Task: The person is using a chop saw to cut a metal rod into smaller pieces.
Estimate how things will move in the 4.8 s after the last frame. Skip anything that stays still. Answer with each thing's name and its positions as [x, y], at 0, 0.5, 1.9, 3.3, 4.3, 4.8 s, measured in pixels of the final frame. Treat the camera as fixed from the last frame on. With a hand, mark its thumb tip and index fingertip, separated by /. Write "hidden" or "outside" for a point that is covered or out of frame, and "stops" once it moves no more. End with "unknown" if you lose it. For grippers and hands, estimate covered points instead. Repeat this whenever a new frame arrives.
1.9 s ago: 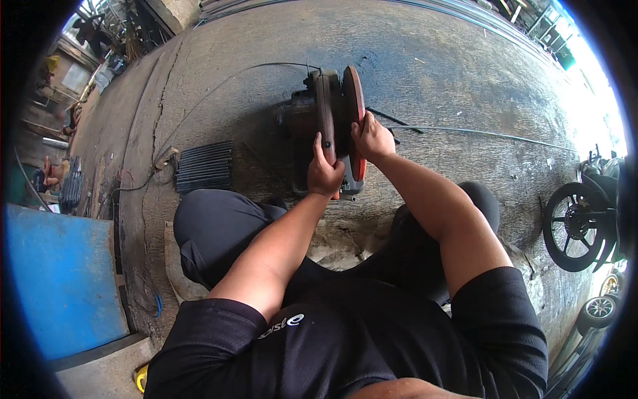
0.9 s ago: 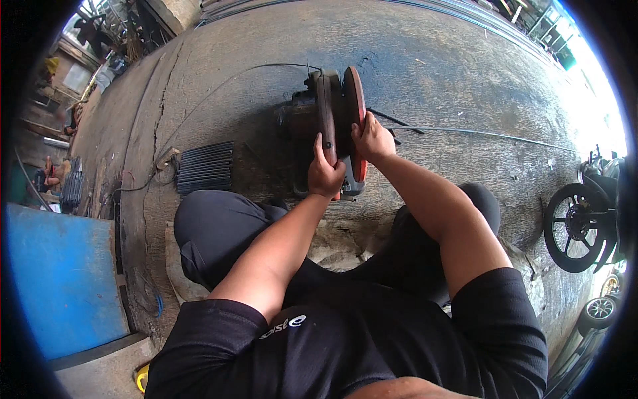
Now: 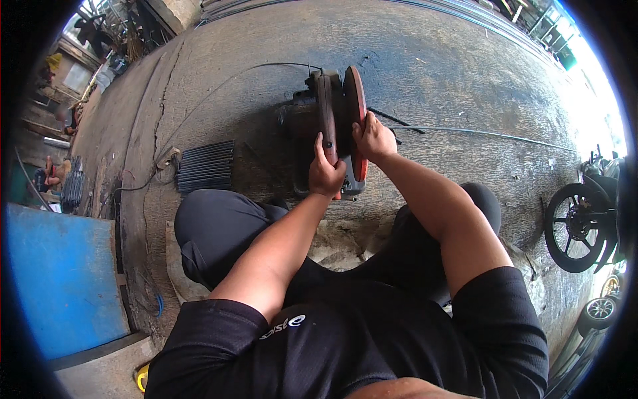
red chop saw head: [339, 118] [341, 113] [338, 51] [335, 56] stops
left hand: [339, 160]/[319, 133] [341, 145]/[319, 121] [314, 15]/[313, 16] [348, 204]/[347, 204] [322, 220]/[319, 191] [327, 212]/[320, 186]
right hand: [356, 125]/[367, 123] [356, 108]/[367, 111] [356, 37]/[363, 28] [354, 209]/[355, 205] [364, 224]/[352, 224] [370, 214]/[358, 214]

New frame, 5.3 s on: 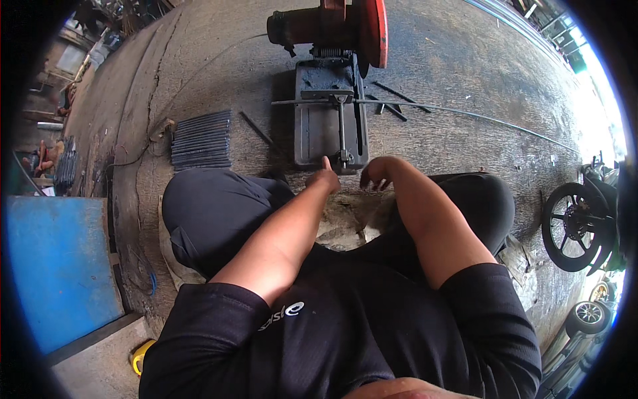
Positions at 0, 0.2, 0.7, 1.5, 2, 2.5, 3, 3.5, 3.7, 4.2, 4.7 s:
left hand: [331, 186]/[318, 154] [338, 194]/[330, 168] [326, 177]/[320, 158] [318, 191]/[320, 190] [316, 190]/[317, 185] [333, 195]/[344, 175] [324, 188]/[320, 187] [323, 180]/[323, 161] stops
right hand: [361, 189]/[354, 184] [375, 180]/[375, 181] [369, 185]/[361, 184] [370, 186]/[359, 179] [366, 183]/[363, 180] [371, 180]/[364, 177] [361, 184]/[355, 185] [373, 179]/[368, 177] [352, 179]/[344, 177] [360, 178]/[349, 174] [368, 177]/[365, 178]

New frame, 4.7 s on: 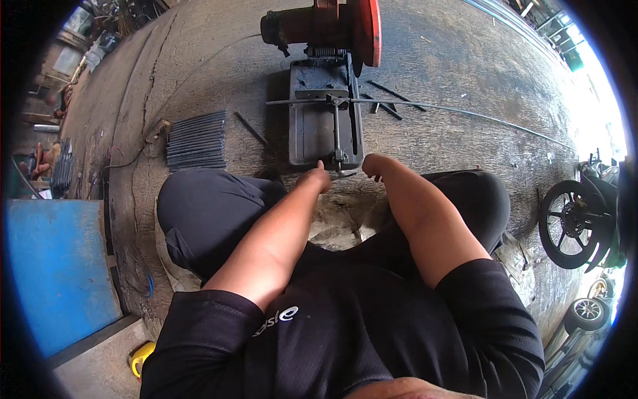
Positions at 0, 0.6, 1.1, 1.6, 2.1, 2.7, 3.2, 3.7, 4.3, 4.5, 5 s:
left hand: [319, 183]/[317, 160] [325, 205]/[321, 196] [318, 188]/[317, 183] [330, 193]/[333, 157] [322, 198]/[324, 180] [326, 201]/[320, 198] [321, 185]/[317, 188] [331, 195]/[334, 177] [326, 200]/[329, 186] [325, 197]/[334, 174] [324, 176]/[322, 165]
right hand: [363, 176]/[361, 177] [364, 177]/[365, 178] [351, 185]/[345, 188] [361, 175]/[358, 175] [356, 179]/[348, 179] [362, 170]/[363, 172] [345, 170]/[335, 170] [358, 173]/[361, 175] [358, 173]/[355, 176] stops

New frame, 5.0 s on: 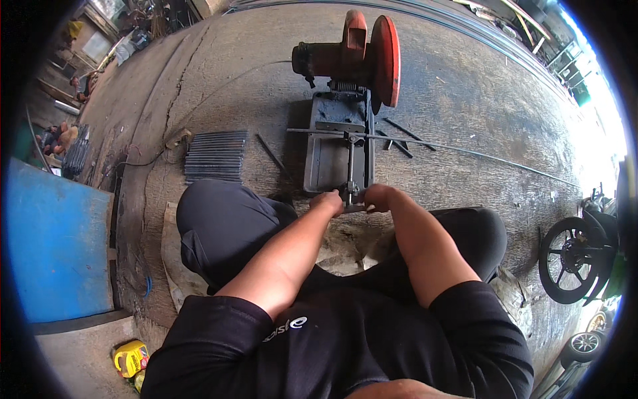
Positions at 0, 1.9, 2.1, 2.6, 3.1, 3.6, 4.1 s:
short metal rod piece: [327, 132] [305, 125] [307, 118] [367, 80] [365, 93] [338, 104] [339, 107]
left hand: [334, 205]/[333, 195] [291, 104]/[292, 107] [298, 90]/[298, 94] [374, 72]/[363, 74] [326, 24]/[378, 44] [290, 18]/[377, 36] [296, 23]/[378, 47]
right hand: [368, 207]/[362, 209] [301, 127]/[313, 125] [302, 122]/[312, 123] [366, 115]/[362, 120] [358, 117]/[353, 117] [341, 128]/[329, 130] [340, 132]/[335, 129]

